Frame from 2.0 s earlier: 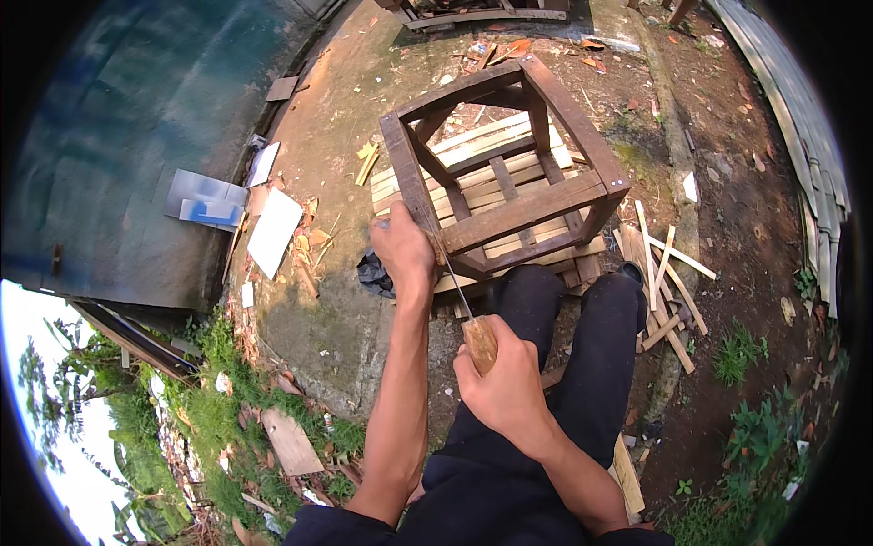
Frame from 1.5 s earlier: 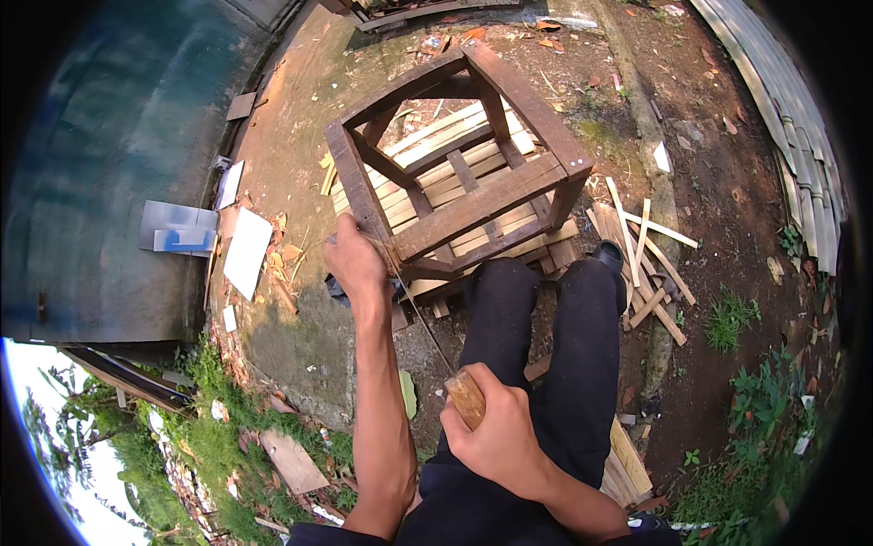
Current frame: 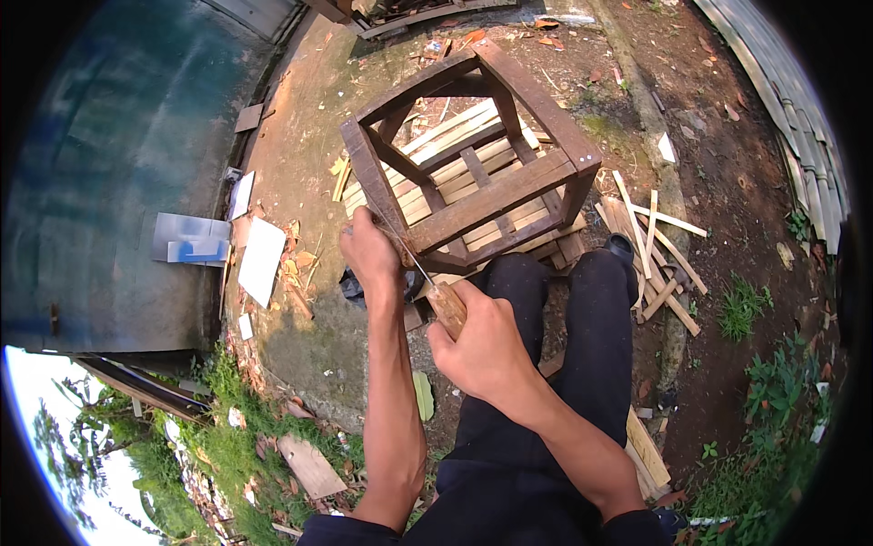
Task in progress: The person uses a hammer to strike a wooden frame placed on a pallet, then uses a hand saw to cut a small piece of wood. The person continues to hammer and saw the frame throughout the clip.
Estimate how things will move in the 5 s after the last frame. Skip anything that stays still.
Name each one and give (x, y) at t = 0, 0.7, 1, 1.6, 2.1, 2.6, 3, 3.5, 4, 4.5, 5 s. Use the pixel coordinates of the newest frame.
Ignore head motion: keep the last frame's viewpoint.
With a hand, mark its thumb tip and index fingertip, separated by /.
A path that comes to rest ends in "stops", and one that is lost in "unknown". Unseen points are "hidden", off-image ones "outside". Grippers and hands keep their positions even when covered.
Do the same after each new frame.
hand saw with wooden handle: (427, 278) (415, 293) (446, 347) (496, 283) (459, 355) (464, 349) (454, 327) (465, 344) (423, 273) (456, 330) (479, 373)
right hand: (444, 355)/(459, 334) (429, 363)/(445, 343) (449, 383)/(461, 359) (483, 343)/(489, 332) (453, 390)/(463, 372) (476, 419)/(485, 397) (459, 372)/(469, 354) (458, 373)/(472, 350) (445, 341)/(455, 322) (463, 373)/(473, 354) (473, 395)/(484, 373)

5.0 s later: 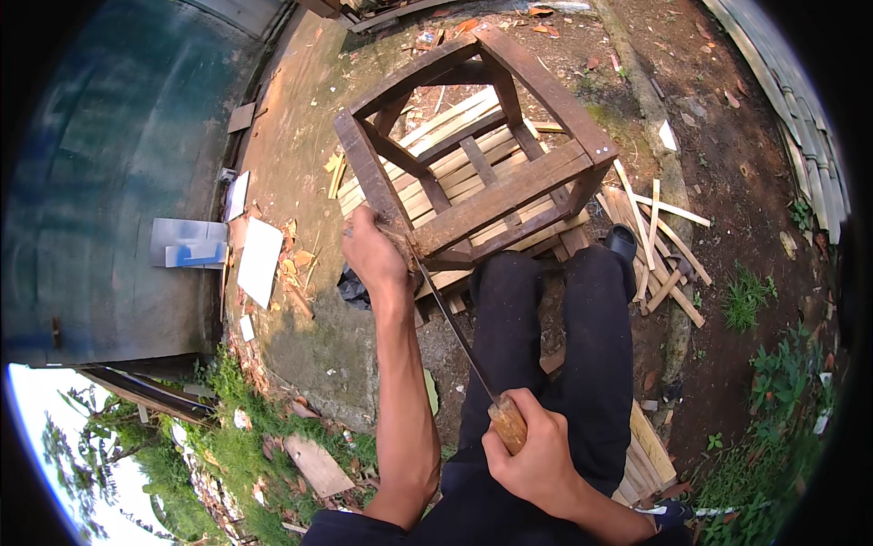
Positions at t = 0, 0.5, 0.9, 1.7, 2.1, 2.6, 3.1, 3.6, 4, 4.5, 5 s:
hand saw with wooden handle: (483, 381) (443, 312) (441, 303) (470, 341) (473, 308) (434, 295) (485, 364) (471, 350) (472, 327) (516, 291) (428, 258)
small brown wood block: (397, 246) (398, 247) (401, 244) (400, 244) (396, 246) (393, 251) (395, 246) (396, 250) (404, 254) (378, 264) (355, 347)
left hand: (364, 209)/(385, 221) (365, 213)/(387, 226) (368, 212)/(389, 224) (368, 210)/(383, 218) (364, 209)/(385, 218) (364, 213)/(384, 223) (360, 210)/(381, 218) (364, 213)/(385, 223) (369, 219)/(389, 230) (339, 233)/(355, 233) (299, 329)/(318, 310)
right hand: (477, 404)/(488, 380) (452, 375)/(468, 348) (456, 362)/(467, 340) (480, 387)/(486, 369) (485, 371)/(491, 361) (456, 362)/(462, 342) (479, 392)/(485, 373) (472, 384)/(480, 363) (479, 372)/(484, 356) (510, 366)/(517, 342) (393, 387)/(421, 323)

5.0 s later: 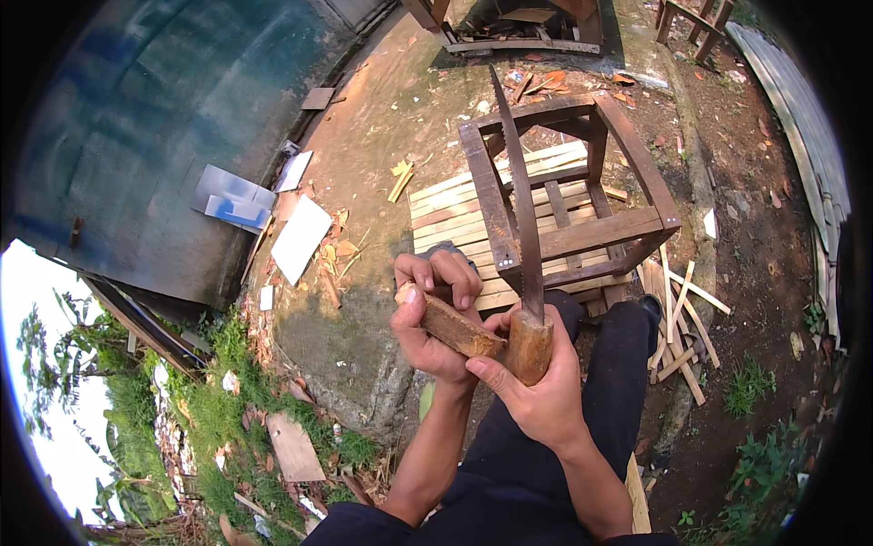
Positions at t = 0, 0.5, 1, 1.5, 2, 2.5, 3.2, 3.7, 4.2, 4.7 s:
hand saw with wooden handle: (531, 266) (582, 265) (558, 272) (554, 288) (558, 318) (556, 324) (559, 317) (533, 312) (534, 306) (534, 318)
small brown wood block: (450, 324) (478, 339) (489, 341) (482, 346) (466, 358) (471, 361) (466, 285) (473, 244) stops
left hand: (410, 292)/(426, 282) (445, 339)/(443, 283) (509, 363)/(495, 323) (504, 370)/(500, 328) (450, 343)/(487, 358) (453, 340)/(488, 364) (476, 291)/(466, 269) (472, 224)/(463, 221) (461, 213)/(441, 219) (458, 219)/(470, 216)
right hand: (471, 368)/(506, 319) (513, 375)/(549, 326) (508, 352)/(531, 320) (516, 353)/(534, 326) (529, 376)/(543, 357) (530, 380)/(544, 362) (554, 361)/(565, 325) (531, 343)/(541, 293) (530, 348)/(546, 292) (528, 367)/(543, 309)

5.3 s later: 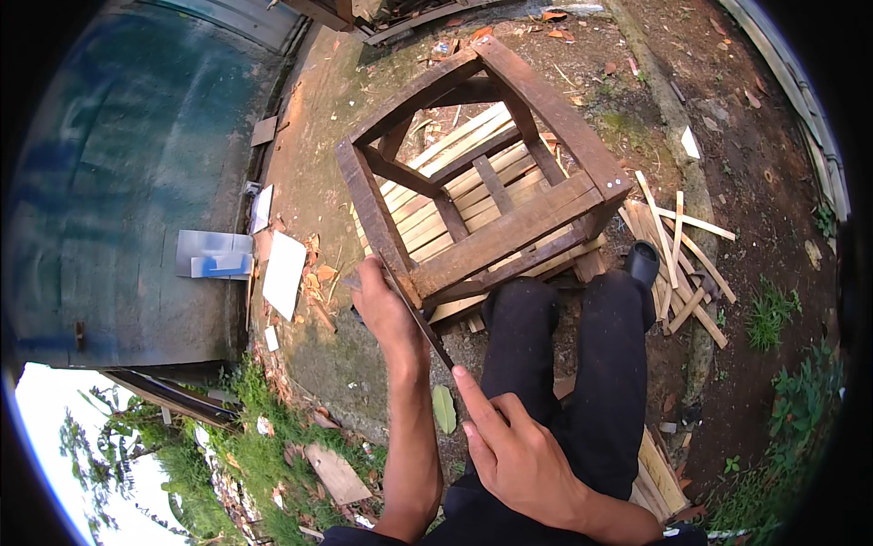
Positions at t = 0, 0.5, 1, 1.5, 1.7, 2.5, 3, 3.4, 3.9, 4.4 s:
hand saw with wooden handle: (449, 363) (441, 358) (444, 347) (458, 348) (449, 341) (430, 342) (453, 366) (429, 334) (447, 351) (424, 309)
left hand: (365, 256)/(397, 264) (369, 251)/(388, 255) (376, 253)/(387, 247) (378, 255)/(389, 246) (380, 257)/(389, 248) (373, 256)/(392, 254) stops
right hand: (464, 425)/(455, 365) (477, 444)/(460, 390) (464, 405)/(457, 338) (469, 399)/(468, 333) (466, 401)/(464, 335) (464, 419)/(447, 357) (465, 420)/(449, 361) (459, 410)/(444, 344) (466, 411)/(449, 351) (466, 400)/(448, 331)

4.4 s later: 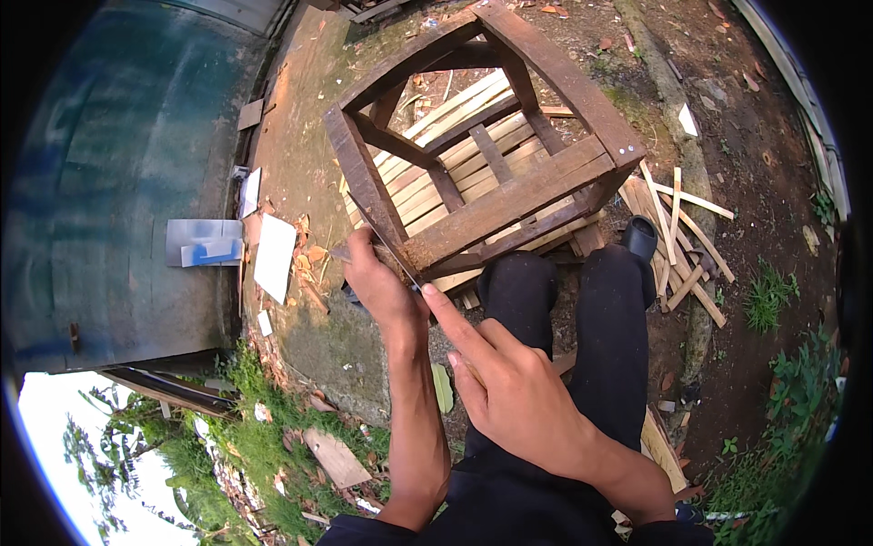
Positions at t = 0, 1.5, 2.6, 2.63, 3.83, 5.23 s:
hand saw with wooden handle: (417, 285) (475, 279) (453, 335) (473, 342) (479, 337) (472, 309)
small brown wood block: (381, 258) (392, 259) (384, 271) (388, 263) (403, 259) (390, 293)
left hand: (361, 229)/(387, 227) (364, 225)/(387, 218) (358, 233)/(384, 230) (360, 231)/(386, 227) (377, 224)/(394, 222) (414, 300)/(368, 303)
right hand: (466, 382)/(444, 308) (486, 346)/(485, 271) (474, 391)/(462, 322) (482, 396)/(473, 322) (488, 379)/(477, 307) (483, 363)/(482, 291)

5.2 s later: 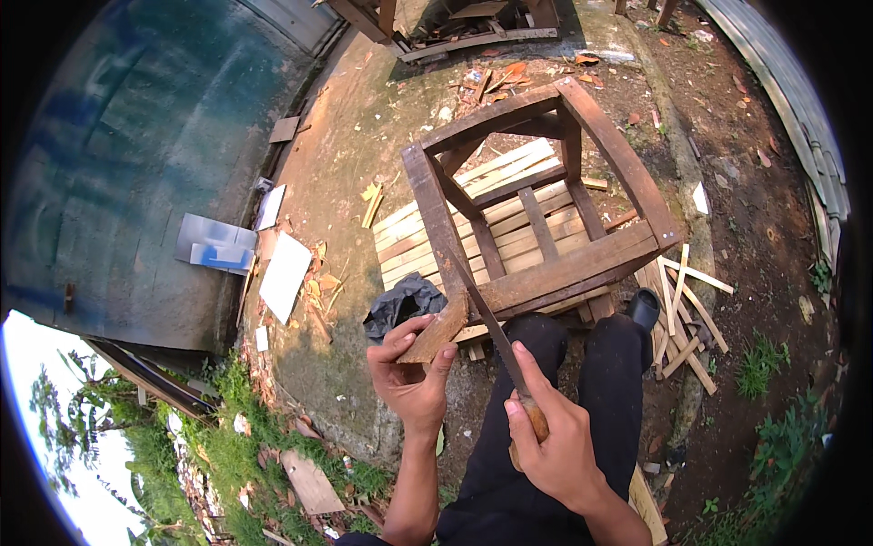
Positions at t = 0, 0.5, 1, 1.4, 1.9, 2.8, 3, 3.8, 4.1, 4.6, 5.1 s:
hand saw with wooden handle: (509, 359) (499, 358) (479, 364) (477, 359) (492, 397) (498, 397) (463, 334) (462, 318) (481, 366) (465, 312) (494, 357)
small brown wood block: (432, 336) (448, 308) (449, 314) (452, 314) (452, 313) (452, 313) (454, 313) (454, 309) stops
left hand: (454, 345)/(410, 342) (447, 325)/(437, 316) (440, 314)/(451, 326) (445, 313)/(460, 334) (443, 313)/(461, 328) (447, 314)/(460, 338) (445, 308)/(457, 337) stops
right hand: (511, 407)/(521, 344) (504, 409)/(508, 349) (511, 439)/(488, 387) (503, 431)/(483, 376) (518, 467)/(501, 420) (507, 446)/(495, 394) (496, 432)/(485, 378) (492, 421)/(485, 365) (496, 436)/(489, 382) (488, 411)/(483, 350) (503, 421)/(508, 362)

